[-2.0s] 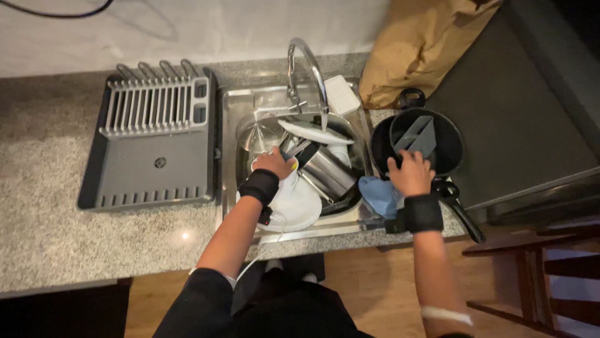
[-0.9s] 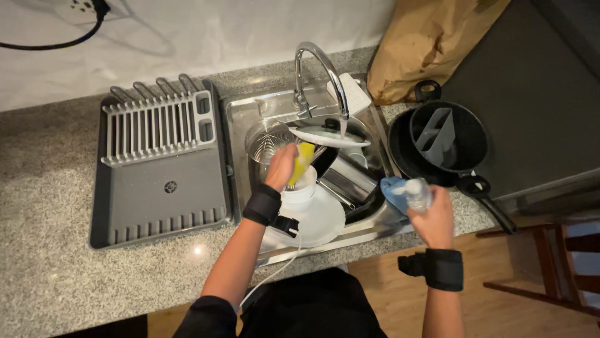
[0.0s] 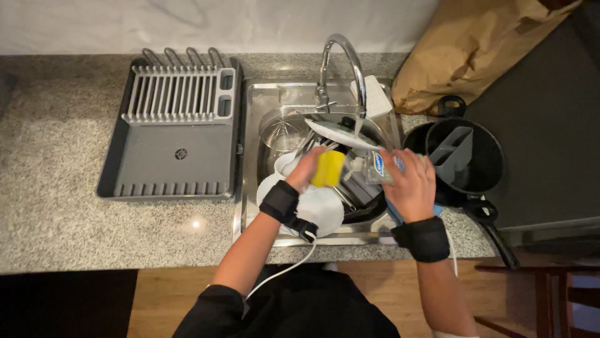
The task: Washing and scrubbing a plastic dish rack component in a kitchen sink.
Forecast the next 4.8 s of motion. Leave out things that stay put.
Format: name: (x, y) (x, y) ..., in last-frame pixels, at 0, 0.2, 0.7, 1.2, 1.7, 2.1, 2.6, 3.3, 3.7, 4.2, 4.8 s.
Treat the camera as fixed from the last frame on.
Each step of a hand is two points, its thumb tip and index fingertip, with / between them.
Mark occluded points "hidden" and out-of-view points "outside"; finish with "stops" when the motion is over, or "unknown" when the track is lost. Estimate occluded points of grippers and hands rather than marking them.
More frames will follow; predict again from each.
yellow sponge: (328, 169) (335, 176) (340, 177) (326, 162) (326, 163) (323, 159) (331, 163) (352, 170) (348, 171) (354, 148) (345, 155)
clear dish soap bottle: (377, 167) (384, 165) (391, 172) (458, 211) (454, 222) (452, 216) stops
gray plastic cutlery holder: (453, 154) (453, 154) (453, 154) (453, 154) (453, 154) (453, 154) (445, 147) (441, 146) (453, 146) (390, 155) (359, 188)
left hand: (322, 147)/(336, 158) (324, 150)/(345, 163) (332, 148)/(351, 165) (329, 156)/(333, 157) (333, 161)/(335, 146) (332, 151)/(330, 148) (342, 163)/(339, 156) (364, 171)/(361, 164) (360, 170)/(358, 162) (360, 153)/(352, 129) (356, 156)/(351, 145)
right hand: (388, 183)/(382, 151) (394, 168)/(377, 151) (401, 181)/(387, 160) (439, 213)/(461, 213) (433, 223)/(464, 227) (425, 224)/(432, 223) (426, 163)/(435, 171) (434, 172)/(430, 168) (449, 166)/(450, 157) (411, 179)/(417, 174) (368, 206)/(381, 206)

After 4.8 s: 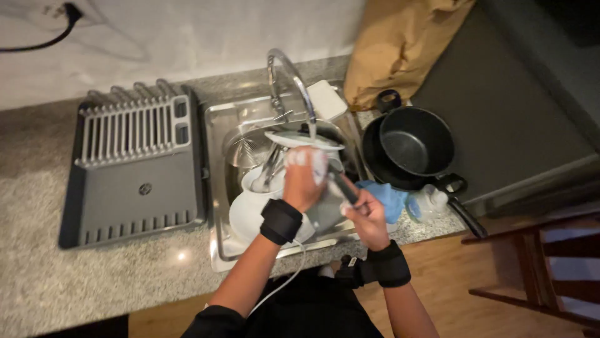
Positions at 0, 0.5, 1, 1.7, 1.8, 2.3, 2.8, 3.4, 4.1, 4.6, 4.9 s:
yellow sponge: (314, 164) (285, 150) (309, 164) (293, 180) (287, 175) (271, 166) (287, 162) (297, 163) (283, 154) (291, 150) (292, 165)
gray plastic cutlery holder: (333, 195) (322, 178) (325, 162) (324, 183) (324, 177) (331, 159) (326, 156) (329, 155) (317, 174) (312, 182) (316, 186)
left hand: (325, 164)/(319, 153) (292, 148)/(285, 136) (326, 177)/(307, 149) (304, 178)/(305, 168) (301, 178)/(297, 162) (292, 164)/(278, 152) (308, 171)/(287, 147) (320, 178)/(300, 152) (278, 161)/(275, 145) (306, 160)/(299, 146) (305, 168)/(296, 152)
right hand: (346, 210)/(358, 207) (354, 208)/(367, 195) (325, 186)/(332, 159) (338, 197)/(329, 177) (340, 197)/(324, 184) (340, 178)/(376, 148) (330, 179)/(347, 161) (331, 176)/(349, 158) (321, 195)/(336, 167) (305, 204)/(319, 168) (316, 202)/(322, 174)

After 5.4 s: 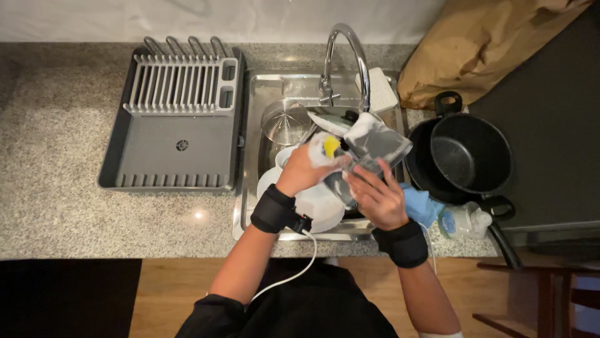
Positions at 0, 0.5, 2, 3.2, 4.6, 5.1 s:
yellow sponge: (330, 146) (315, 138) (319, 125) (330, 157) (358, 158) (361, 160)
gray plastic cutlery holder: (368, 155) (369, 138) (347, 161) (362, 161) (406, 136) (405, 137)
left hand: (347, 160)/(335, 145) (331, 150)/(326, 132) (325, 128)/(325, 115) (327, 166)/(329, 138) (359, 165)/(358, 145) (359, 165)/(365, 147)
right hand: (355, 187)/(356, 190) (385, 173)/(406, 140) (352, 187)/(372, 149) (360, 190)/(374, 163) (406, 160)/(415, 147) (404, 162)/(418, 149)

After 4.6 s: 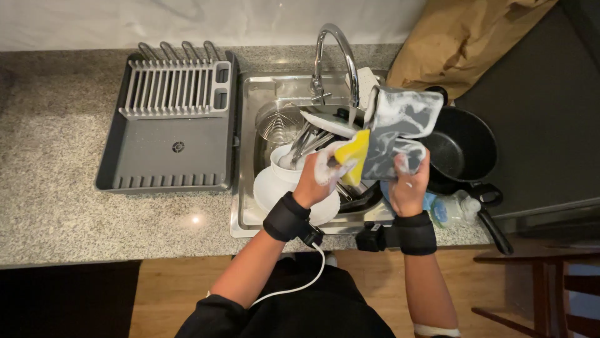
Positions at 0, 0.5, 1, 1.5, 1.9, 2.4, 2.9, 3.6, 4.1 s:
yellow sponge: (352, 156) (356, 158) (353, 170) (350, 182) (351, 180) (352, 177) (354, 174) (351, 178) (354, 167)
gray plastic cutlery holder: (398, 133) (398, 135) (388, 141) (367, 147) (376, 145) (376, 148) (383, 146) (375, 167) (390, 148)
left hand: (353, 163)/(352, 143) (354, 163)/(359, 146) (361, 173)/(364, 158) (341, 192)/(360, 190) (371, 181)/(370, 163) (369, 184)/(369, 159) (361, 192)/(362, 178) (340, 173)/(360, 158) (354, 177)/(358, 151)
right hand: (399, 157)/(408, 144) (398, 159)/(411, 146) (389, 163)/(402, 150) (370, 171)/(383, 156) (385, 166)/(396, 153) (386, 165)/(394, 154) (398, 164)/(401, 154) (405, 161)/(391, 160) (420, 167)/(395, 149)

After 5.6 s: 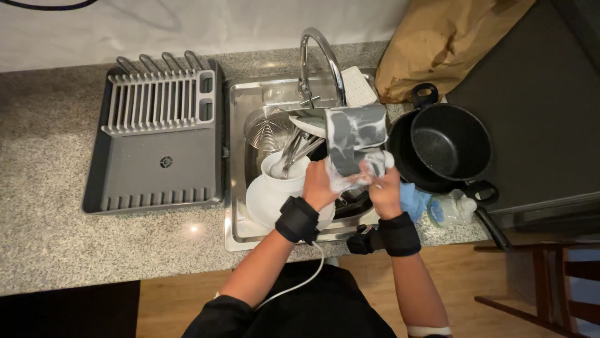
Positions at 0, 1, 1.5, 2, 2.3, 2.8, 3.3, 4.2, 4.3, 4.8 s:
yellow sponge: hidden (314, 147) (329, 177) (328, 151) (319, 144) (289, 153) (281, 148) (284, 158) stops
gray plastic cutlery holder: (357, 144) (362, 144) (366, 144) (359, 139) (353, 143) (340, 153) (349, 164) (341, 139) (340, 139) (358, 134)
left hand: (358, 177)/(349, 163) (324, 148)/(322, 138) (337, 178)/(336, 170) (346, 175)/(337, 139) (338, 153)/(326, 117) (307, 151)/(311, 140) (296, 153)/(278, 132) (331, 159)/(314, 134) (330, 153)/(314, 133) (344, 145)/(333, 144)
right hand: (365, 170)/(368, 162) (368, 163)/(369, 158) (375, 162)/(377, 156) (364, 159)/(369, 157) (353, 173)/(364, 163) (350, 182)/(358, 170) (363, 177)/(366, 167) (360, 153)/(351, 147) (359, 153)/(354, 146) (360, 150)/(360, 141)

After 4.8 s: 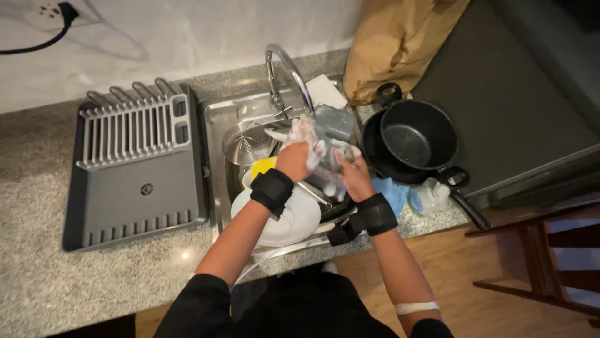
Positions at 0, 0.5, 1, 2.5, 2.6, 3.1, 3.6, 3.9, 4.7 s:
gray plastic cutlery holder: (333, 139) (338, 136) (339, 134) (284, 132) (283, 132) (276, 132) (281, 136) (291, 141) (321, 151)
left hand: (321, 151)/(311, 152) (316, 123)/(316, 124) (316, 109)/(312, 120) (266, 134)/(259, 127) (266, 133)/(258, 126) (259, 136)/(253, 130) (262, 138)/(257, 131) (269, 139)/(267, 134) (306, 136)/(309, 130)
right hand: (337, 154)/(336, 145) (339, 150)/(340, 140) (343, 149)/(343, 139) (308, 133)/(305, 134) (308, 125)/(308, 129) (308, 130)/(301, 130) (309, 118)/(310, 125) (322, 122)/(319, 122) (345, 137)/(346, 131)

